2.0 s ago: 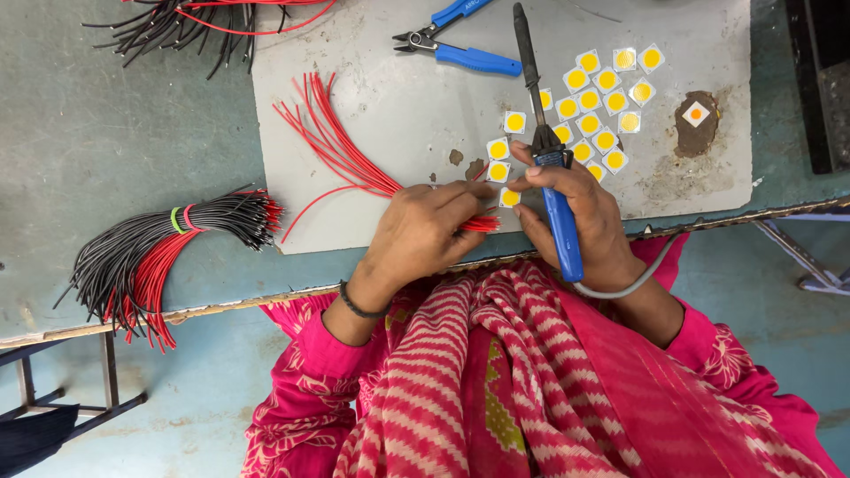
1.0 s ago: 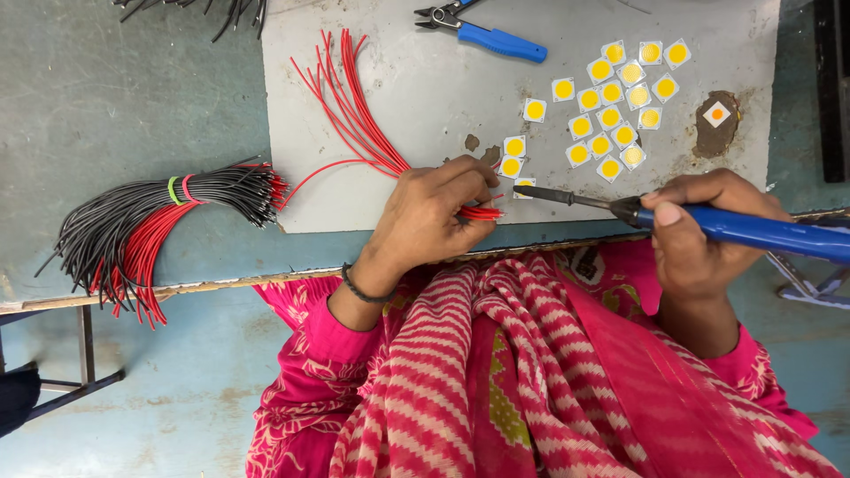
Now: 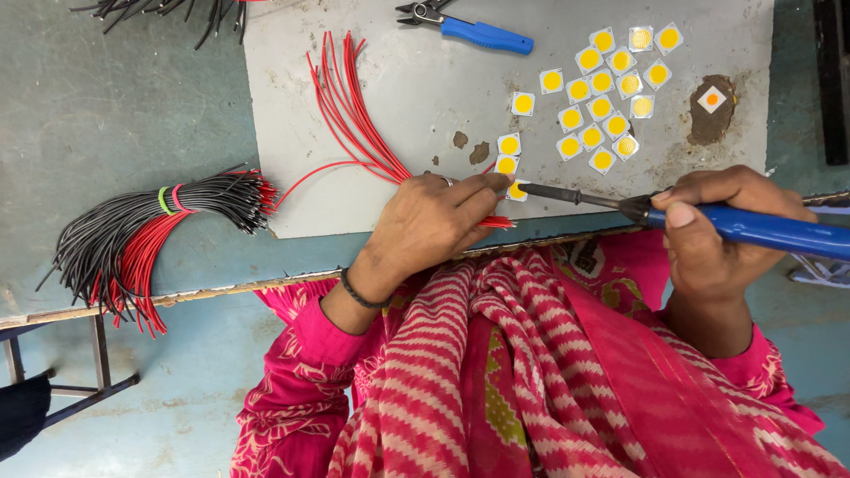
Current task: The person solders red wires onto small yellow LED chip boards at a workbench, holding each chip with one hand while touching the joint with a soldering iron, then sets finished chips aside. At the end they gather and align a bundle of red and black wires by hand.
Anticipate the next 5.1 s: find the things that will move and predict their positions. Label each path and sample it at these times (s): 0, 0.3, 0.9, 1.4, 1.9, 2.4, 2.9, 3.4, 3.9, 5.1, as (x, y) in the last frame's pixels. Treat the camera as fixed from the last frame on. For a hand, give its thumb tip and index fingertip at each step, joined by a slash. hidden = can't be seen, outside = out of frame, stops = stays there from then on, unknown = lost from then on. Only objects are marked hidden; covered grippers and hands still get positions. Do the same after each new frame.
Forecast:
blue soldering iron: (671, 215) (664, 221) (655, 219) (661, 219) (646, 227) (682, 204) (573, 73) (590, 139) (591, 132) (598, 134)
bunch of loose red wires: (376, 153) (377, 153) (378, 155) (377, 155) (380, 155) (379, 153) (345, 172) (342, 181) (371, 165) (384, 147)
yellow LED chip: (509, 145) (509, 145) (509, 145) (509, 145) (509, 145) (509, 145) (452, 101) (415, 81) hidden (430, 70)
yellow LED chip: (506, 166) (506, 166) (506, 166) (506, 166) (506, 166) (506, 166) (461, 122) (430, 95) (444, 80) (444, 80)
yellow LED chip: (518, 191) (519, 189) (517, 189) (516, 191) (517, 189) (517, 191) (480, 134) (464, 95) (476, 89) (510, 116)
yellow LED chip: (523, 104) (523, 104) (523, 104) (523, 104) (523, 104) (523, 104) (523, 104) (523, 104) (532, 182) (532, 181)
left hand: (494, 227)/(487, 201) (493, 224)/(488, 202) (490, 230)/(486, 207) (491, 227)/(491, 203) (496, 226)/(491, 207) (493, 227)/(491, 207) (464, 170)/(460, 153) (454, 136)/(449, 123) (486, 165)/(485, 146) (478, 195)/(482, 172)
right hand: (678, 199)/(680, 199) (660, 208)/(663, 206) (642, 207)/(646, 200) (659, 208)/(662, 204) (634, 214)/(637, 207) (696, 190)/(695, 186) (559, 129)/(558, 86) (575, 179)/(583, 149) (538, 179)/(583, 151) (557, 171)/(591, 145)

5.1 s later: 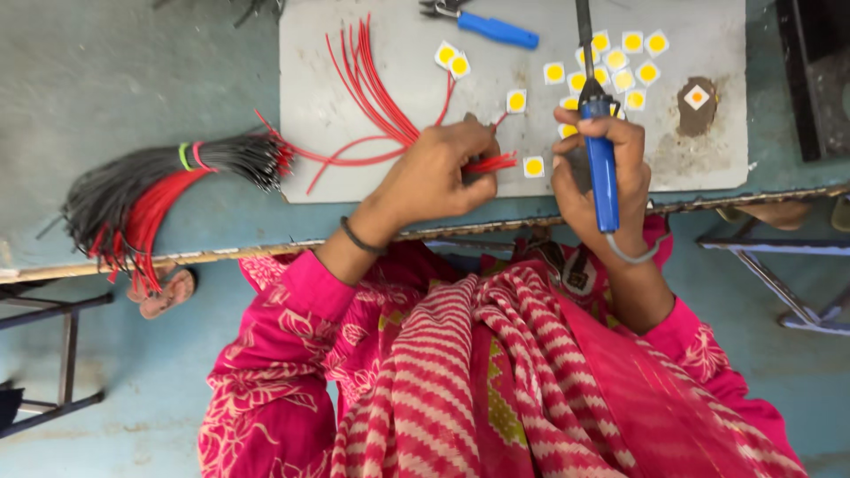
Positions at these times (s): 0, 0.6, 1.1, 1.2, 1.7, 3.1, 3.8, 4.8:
blue soldering iron: (596, 122) (567, 134) (564, 146) (578, 140) (683, 202) (647, 197) (673, 109) (595, 115)
yellow LED chip: (517, 101) (527, 120) (527, 120) (527, 120) (527, 120) (527, 120) (527, 120) (474, 43)
yellow LED chip: (534, 167) (531, 166) (522, 170) (519, 174) (522, 171) (525, 165) (523, 164) (500, 74)
yellow LED chip: (590, 123) (590, 123) (590, 123) (590, 123) (590, 123) (590, 123) (590, 123) (539, 156)
left hand: (483, 177)/(487, 157) (481, 188)/(477, 174) (489, 197)/(496, 172) (487, 198)/(493, 175) (492, 186)/(496, 174) (498, 192)/(512, 164) (499, 199)/(506, 173) (486, 158)/(496, 134)
right hand: (557, 161)/(590, 130) (525, 176)/(559, 143) (525, 182)/(556, 148) (540, 176)/(570, 140) (712, 190)/(717, 184) (647, 188)/(651, 189) (647, 142)/(663, 117) (539, 168)/(581, 124)

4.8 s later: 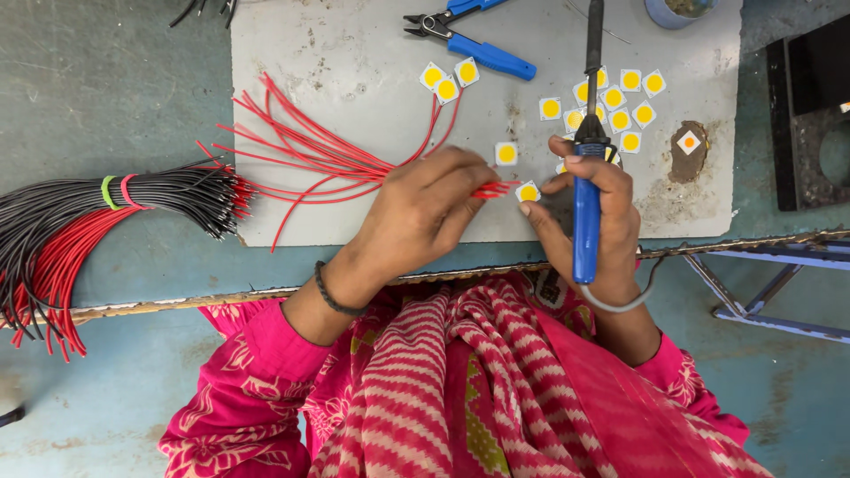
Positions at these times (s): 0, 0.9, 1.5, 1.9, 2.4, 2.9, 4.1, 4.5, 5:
blue soldering iron: (590, 157) (724, 219) (691, 203) (692, 198) (687, 190) (693, 189) (694, 163) (686, 160) (701, 166)
bunch of loose red wires: (365, 166) (375, 179) stops
yellow LED chip: (466, 72) (510, 121) stops
left hand: (475, 198)/(488, 175) (488, 239)/(497, 224) (488, 240)/(499, 224) (488, 240)/(503, 223) (497, 235)/(504, 220) (491, 235)/(499, 222) (495, 230)/(497, 217) (495, 232)/(493, 221) (494, 231)/(491, 222)
right hand: (527, 204)/(576, 167) (790, 209)/(771, 208) (733, 183)/(722, 196) (737, 173)/(730, 188) (730, 164)/(723, 180) (739, 165)/(725, 185) (739, 135)/(724, 154) (727, 132)/(711, 155) (748, 138)/(732, 157)

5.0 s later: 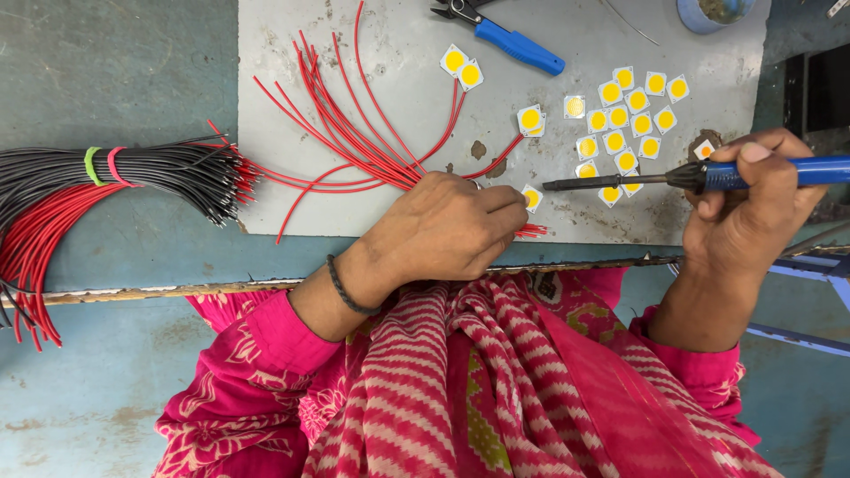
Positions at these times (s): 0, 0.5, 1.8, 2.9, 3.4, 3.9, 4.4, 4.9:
blue soldering iron: (713, 175) (725, 184) (687, 208) (700, 206) (695, 206) stops
bunch of loose red wires: (385, 166) (367, 160) (377, 180) stops
yellow LED chip: (537, 127) (528, 127) (532, 111) stops
left hand: (507, 229)/(504, 220) (519, 221)/(501, 193) (520, 217)/(525, 188) stops
right hand: (763, 151)/(745, 169) (782, 162)/(765, 173) (730, 192)/(713, 209) (753, 188)/(734, 202) (746, 182)/(725, 200) stops

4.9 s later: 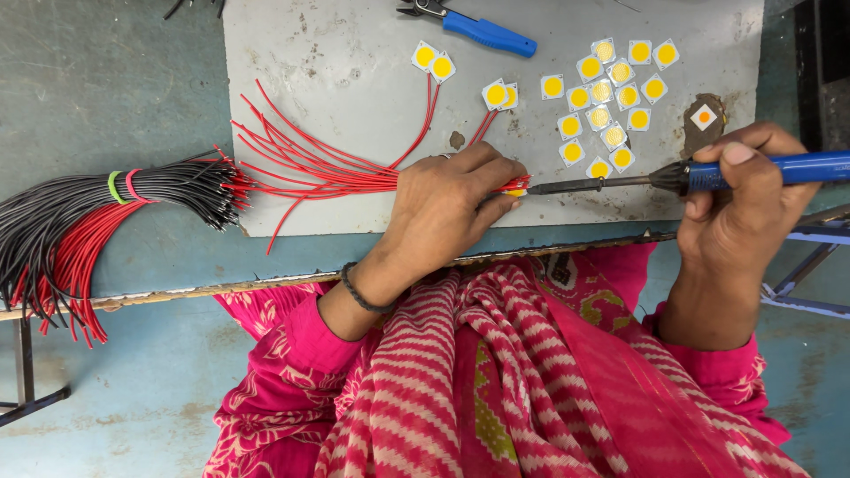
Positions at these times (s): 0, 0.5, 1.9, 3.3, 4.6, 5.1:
blue soldering iron: (693, 177) (691, 182) (734, 177) (751, 201) (647, 220) (648, 236)
bunch of loose red wires: (367, 178) (367, 177) (338, 190) (372, 150) stops
yellow LED chip: (495, 94) (495, 94) (465, 93) (512, 120) stops
yellow LED chip: (510, 96) (510, 96) (480, 91) (521, 128) stops
left hand: (511, 201)/(518, 174) (513, 200)/(519, 173) (464, 180)/(469, 148) (477, 211)/(488, 186) (489, 207)/(482, 186) (480, 210)/(488, 185)
right hand: (746, 149)/(729, 167) (741, 156)/(726, 177) (800, 167)/(767, 189) (819, 193)/(793, 201) (675, 200)/(671, 203) (668, 227)/(670, 226)

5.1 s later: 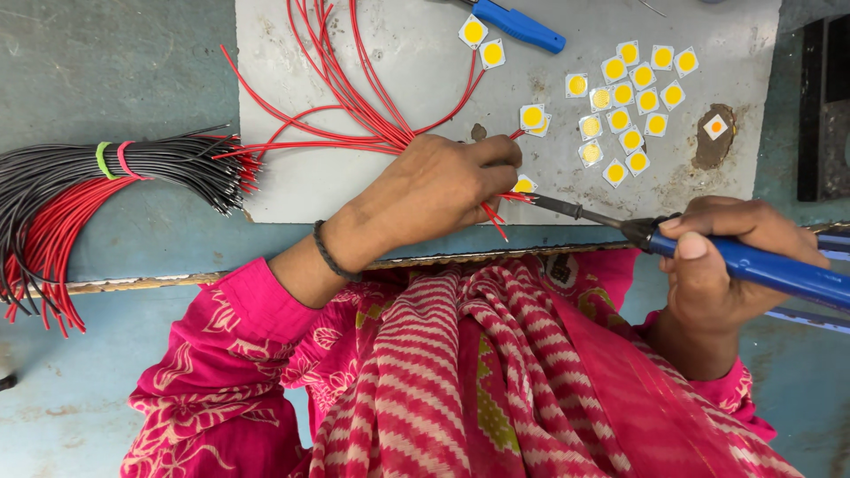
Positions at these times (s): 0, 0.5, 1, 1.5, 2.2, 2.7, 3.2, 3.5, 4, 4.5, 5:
blue soldering iron: (664, 240) (653, 235) (659, 249) (719, 218) (633, 144) (603, 139) (585, 132) (566, 147) (580, 140) (691, 230) (671, 219)
bunch of loose red wires: (388, 133) (388, 135) (389, 135) (383, 133) (360, 132) (367, 140) (371, 139) stops
yellow LED chip: (533, 117) (533, 117) (533, 117) (533, 117) (487, 46) (491, 54) stops
yellow LED chip: (523, 186) (528, 184) (527, 184) (523, 187) (511, 74) (505, 78) stops
yellow LED chip: (591, 153) (591, 153) (591, 153) (591, 153) (591, 153) (539, 182) (519, 181) (513, 186) (522, 180) stops
left hand: (491, 206)/(502, 181) (494, 199)/(502, 182) (493, 200)/(497, 187) (489, 203)/(496, 185) (480, 139)/(484, 117) (490, 182)/(507, 154) (484, 206)/(491, 188) (482, 214)/(487, 193) (479, 222)/(482, 196) (481, 222)/(485, 192) (480, 217)/(489, 189)
right hand: (689, 233)/(684, 231) (675, 224)/(672, 222) (672, 244)/(668, 230) (775, 216)/(765, 202) (594, 183)/(622, 150) (541, 193)/(591, 155) (538, 184)/(570, 146) (531, 195)/(553, 164) (537, 195)/(575, 157) (743, 224)/(748, 216) (711, 213)/(703, 209)

